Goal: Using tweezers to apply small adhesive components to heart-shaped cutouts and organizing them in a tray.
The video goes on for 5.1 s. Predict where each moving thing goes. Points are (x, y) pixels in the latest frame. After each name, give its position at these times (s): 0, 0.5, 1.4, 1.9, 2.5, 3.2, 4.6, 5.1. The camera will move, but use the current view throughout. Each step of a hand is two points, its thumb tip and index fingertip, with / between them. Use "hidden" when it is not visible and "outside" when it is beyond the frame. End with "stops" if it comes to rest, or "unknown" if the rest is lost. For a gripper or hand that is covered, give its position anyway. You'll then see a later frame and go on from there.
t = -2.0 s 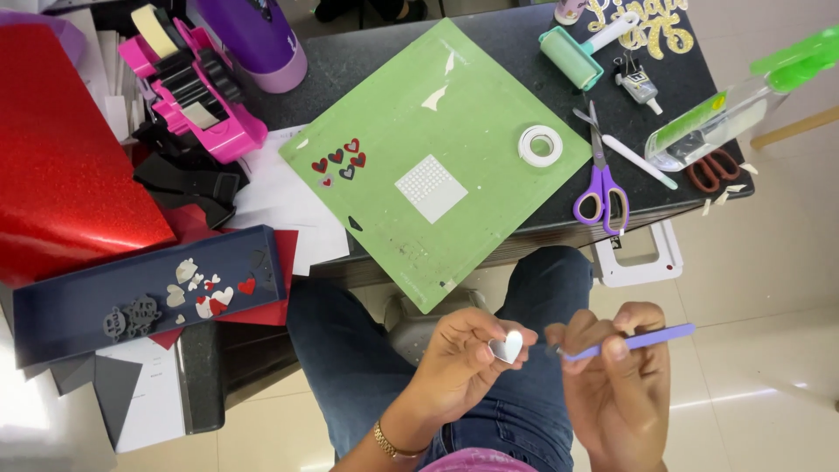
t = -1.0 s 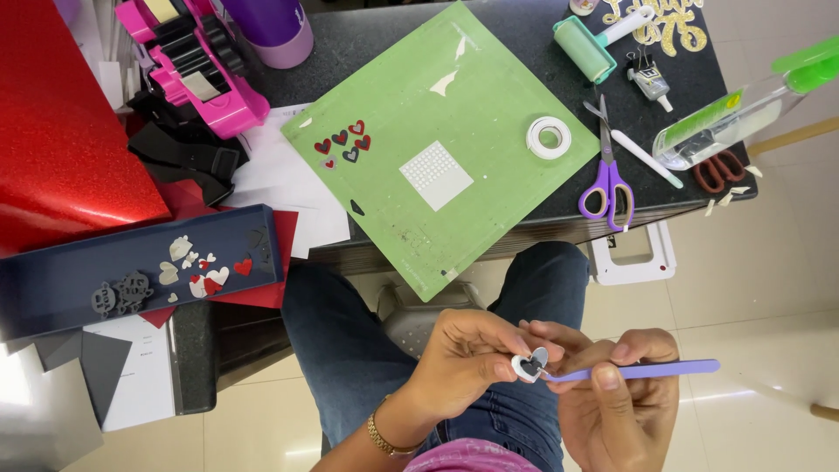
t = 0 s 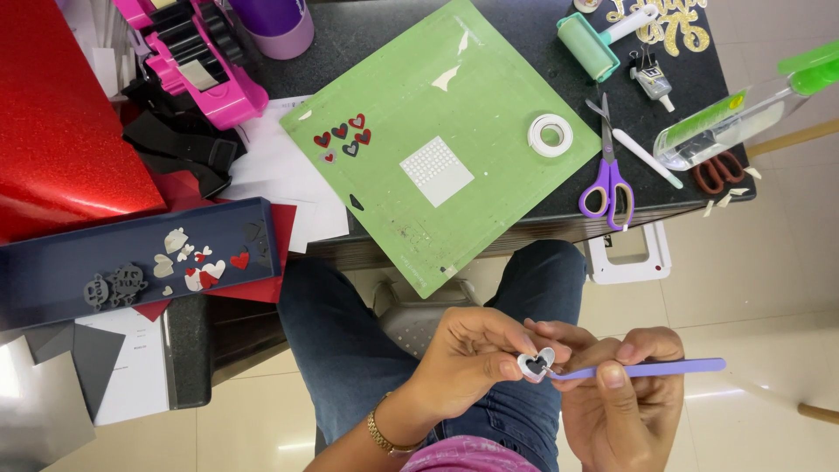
purple tweezers: (637, 370) (639, 369) (652, 367) (639, 361) (656, 368) (662, 358) (593, 344) (480, 187)
silver heart cutout with black center: (535, 363) (537, 365) (559, 344) (555, 338) (543, 327) (530, 321) (524, 328) (436, 204)
left hand: (519, 369)/(530, 351) (522, 369)/(531, 352) (539, 343)/(553, 303) (538, 349)/(548, 297) (528, 340)/(520, 277) (507, 332)/(525, 302) (498, 332)/(496, 334) (347, 322)/(356, 299)
right hand: (610, 369)/(619, 359) (612, 366)/(620, 358) (622, 358)/(641, 354) (613, 350)/(630, 346) (651, 356)/(647, 349) (607, 344)/(596, 346) (531, 334)/(532, 331) (437, 196)/(439, 200)

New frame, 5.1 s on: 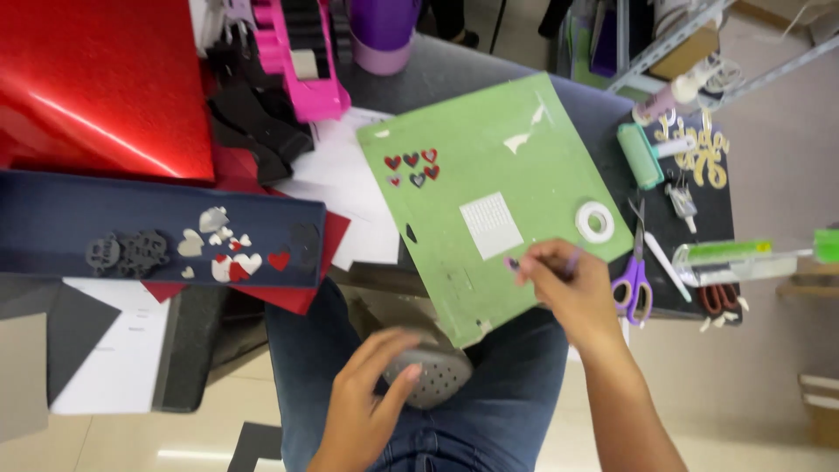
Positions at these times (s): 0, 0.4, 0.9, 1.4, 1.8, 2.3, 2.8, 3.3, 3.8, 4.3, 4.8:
purple tweezers: (570, 265) (470, 126) (474, 125) (588, 310) (537, 382) (545, 372) (587, 254) (520, 263) (536, 259) (577, 257) (615, 263)
silver heart cutout with black center: (513, 265) (385, 132) (530, 308) stops
green cutting mat: (492, 203) (492, 203) (492, 203) (492, 203) (492, 203) (505, 213) (504, 231) (513, 235) (502, 246) stops
left hand: (416, 366)/(422, 341) (342, 385)/(322, 351) (332, 382)/(320, 352) (351, 380)/(353, 355) (388, 195)/(398, 176) (386, 143)/(394, 131) (372, 162)/(380, 159) (421, 191)/(430, 178) (396, 250)/(398, 217) (400, 274)/(398, 247) (414, 317)/(394, 273)
right hand: (522, 260)/(524, 265) (447, 141)/(449, 147) (454, 136)/(460, 146) (567, 300)/(582, 323) (537, 370)/(549, 385) (523, 358)/(517, 367) (569, 258)/(582, 264) (506, 276)/(527, 264) (521, 295)/(529, 266) (558, 273)/(553, 258) (597, 268)/(596, 272)

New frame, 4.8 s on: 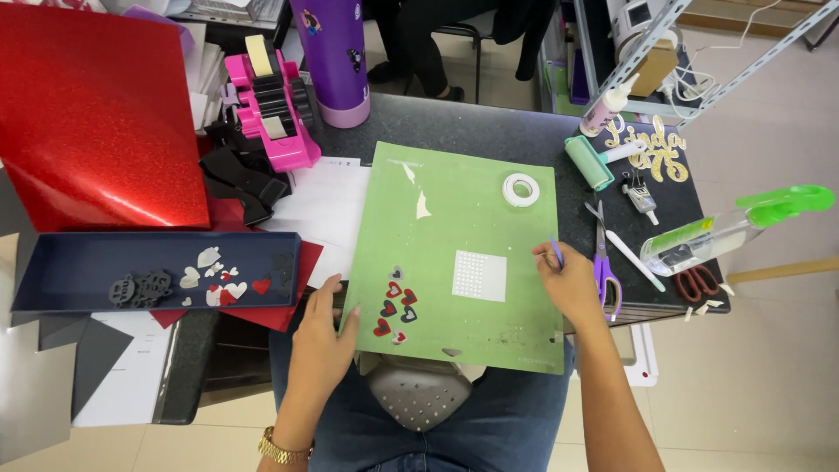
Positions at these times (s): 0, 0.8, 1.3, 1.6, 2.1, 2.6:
purple tweezers: (557, 254) (523, 239) (512, 263) (507, 284) (504, 292) (498, 293)
left hand: (356, 311)/(340, 276) (358, 319)/(345, 288) (369, 321)/(371, 299) (367, 304)/(373, 283) stops
right hand: (542, 261)/(542, 265) (515, 248)/(523, 255) (494, 267)/(501, 262) (495, 288)/(493, 279) (492, 296)/(488, 277) (487, 298)/(483, 280)

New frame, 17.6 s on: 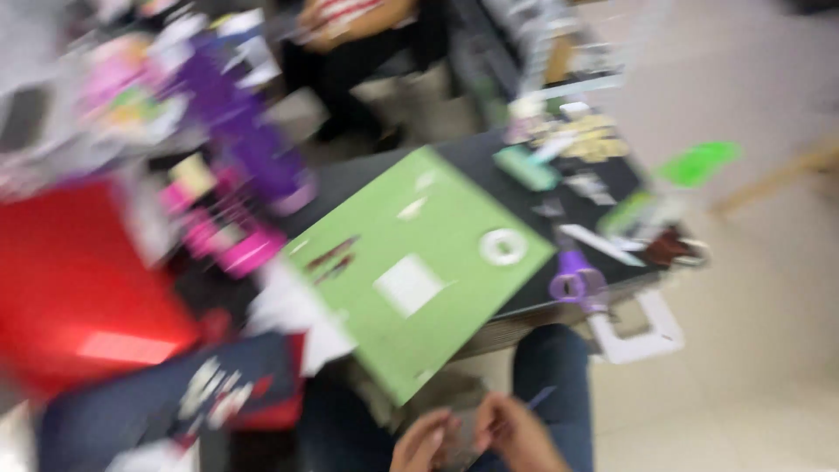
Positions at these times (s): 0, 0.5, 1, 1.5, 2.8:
purple tweezers: (535, 400) (525, 419) (545, 415) (550, 412) (550, 409)
plain silver heart cutout: hidden (186, 376) (186, 376) (186, 369) (276, 379)
right hand: (498, 394)/(490, 426) (527, 380)/(497, 414) (546, 377)/(519, 409) (550, 375)/(524, 407) (547, 374)/(525, 405)

